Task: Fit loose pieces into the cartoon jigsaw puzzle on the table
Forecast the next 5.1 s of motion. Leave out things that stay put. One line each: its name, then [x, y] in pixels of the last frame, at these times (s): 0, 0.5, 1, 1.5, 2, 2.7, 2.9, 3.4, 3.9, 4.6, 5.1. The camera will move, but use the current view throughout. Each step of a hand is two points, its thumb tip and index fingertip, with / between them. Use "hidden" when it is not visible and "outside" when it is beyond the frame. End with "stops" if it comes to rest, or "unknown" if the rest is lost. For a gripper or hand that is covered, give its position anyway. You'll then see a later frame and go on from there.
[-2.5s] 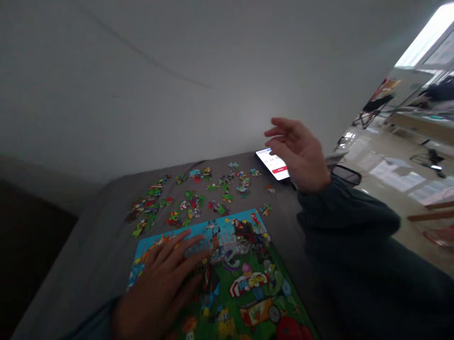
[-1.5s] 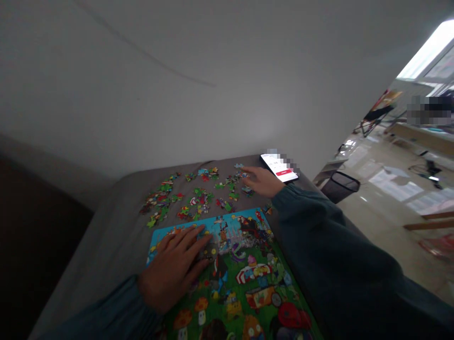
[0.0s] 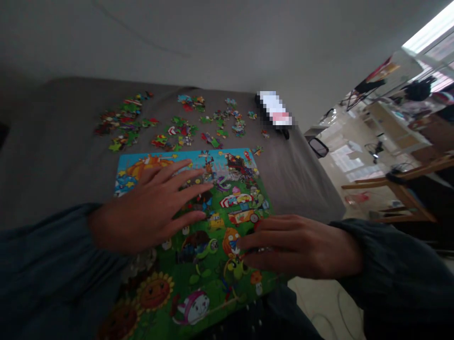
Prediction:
green and yellow puzzle piece: [239, 251] [231, 272] [229, 269] [229, 273] hidden hidden hidden hidden hidden hidden hidden
red and white striped puzzle piece: [172, 130] [172, 130] [172, 130] [172, 130] [172, 130] [172, 130] [172, 130] [172, 130] [174, 125] [177, 114] [232, 157]
left hand: [204, 213]/[213, 188] [201, 297]/[244, 222] [199, 301]/[243, 225] [208, 299]/[244, 223] [207, 302]/[243, 226] [209, 214]/[224, 188] [199, 202]/[215, 181] [156, 158]/[147, 138] [131, 141]/[134, 127] [151, 139]/[151, 128] [159, 155]/[165, 162]
right hand: [263, 270]/[247, 265] [241, 332]/[237, 318] [239, 322]/[232, 310] [255, 314]/[228, 304] [251, 318]/[231, 308] [215, 139]/[214, 131] [206, 144]/[201, 129] [186, 128]/[178, 117] [167, 136]/[166, 130] [174, 119]/[179, 114] [238, 161]/[235, 157]

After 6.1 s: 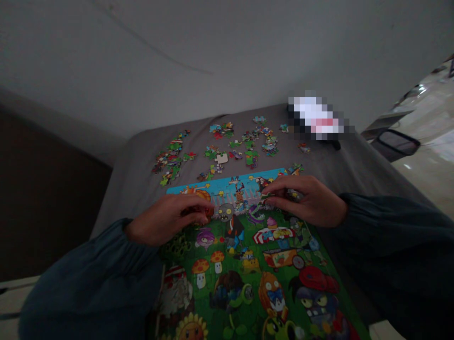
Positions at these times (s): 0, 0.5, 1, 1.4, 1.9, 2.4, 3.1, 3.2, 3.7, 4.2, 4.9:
red and white striped puzzle piece: [263, 197] [263, 198] [263, 199] [263, 198] [263, 197] [255, 208] [258, 216] [259, 232] [260, 235] stops
left hand: [210, 216]/[215, 212] [213, 215]/[209, 217] [210, 216]/[210, 198] [209, 212]/[203, 192] [194, 196]/[198, 180] [204, 204]/[209, 186] [205, 203]/[209, 188] [204, 203]/[208, 188] [204, 204]/[209, 190] [230, 253]/[242, 211] [243, 279]/[257, 223]
right hand: [267, 201]/[263, 197] [268, 202]/[262, 197] [268, 202]/[262, 198] [267, 203]/[262, 197] [268, 196]/[257, 195] [260, 213]/[250, 199] [264, 229]/[255, 228] [264, 231]/[255, 230] [276, 232]/[256, 232] [273, 265]/[253, 252] [271, 265]/[251, 254]

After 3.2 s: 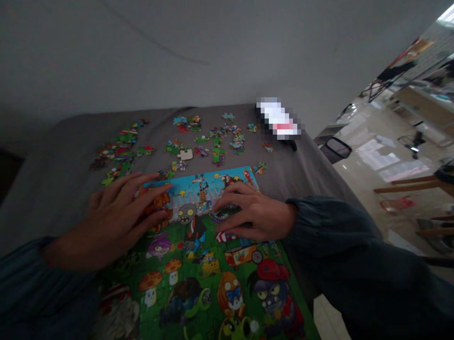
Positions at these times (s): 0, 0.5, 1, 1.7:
left hand: [161, 207]/[168, 190] [161, 208]/[169, 192] [186, 262]/[201, 214] [201, 288]/[216, 225]
right hand: [226, 233]/[217, 232] [238, 233]/[218, 235] [231, 268]/[213, 257] [230, 268]/[211, 259]

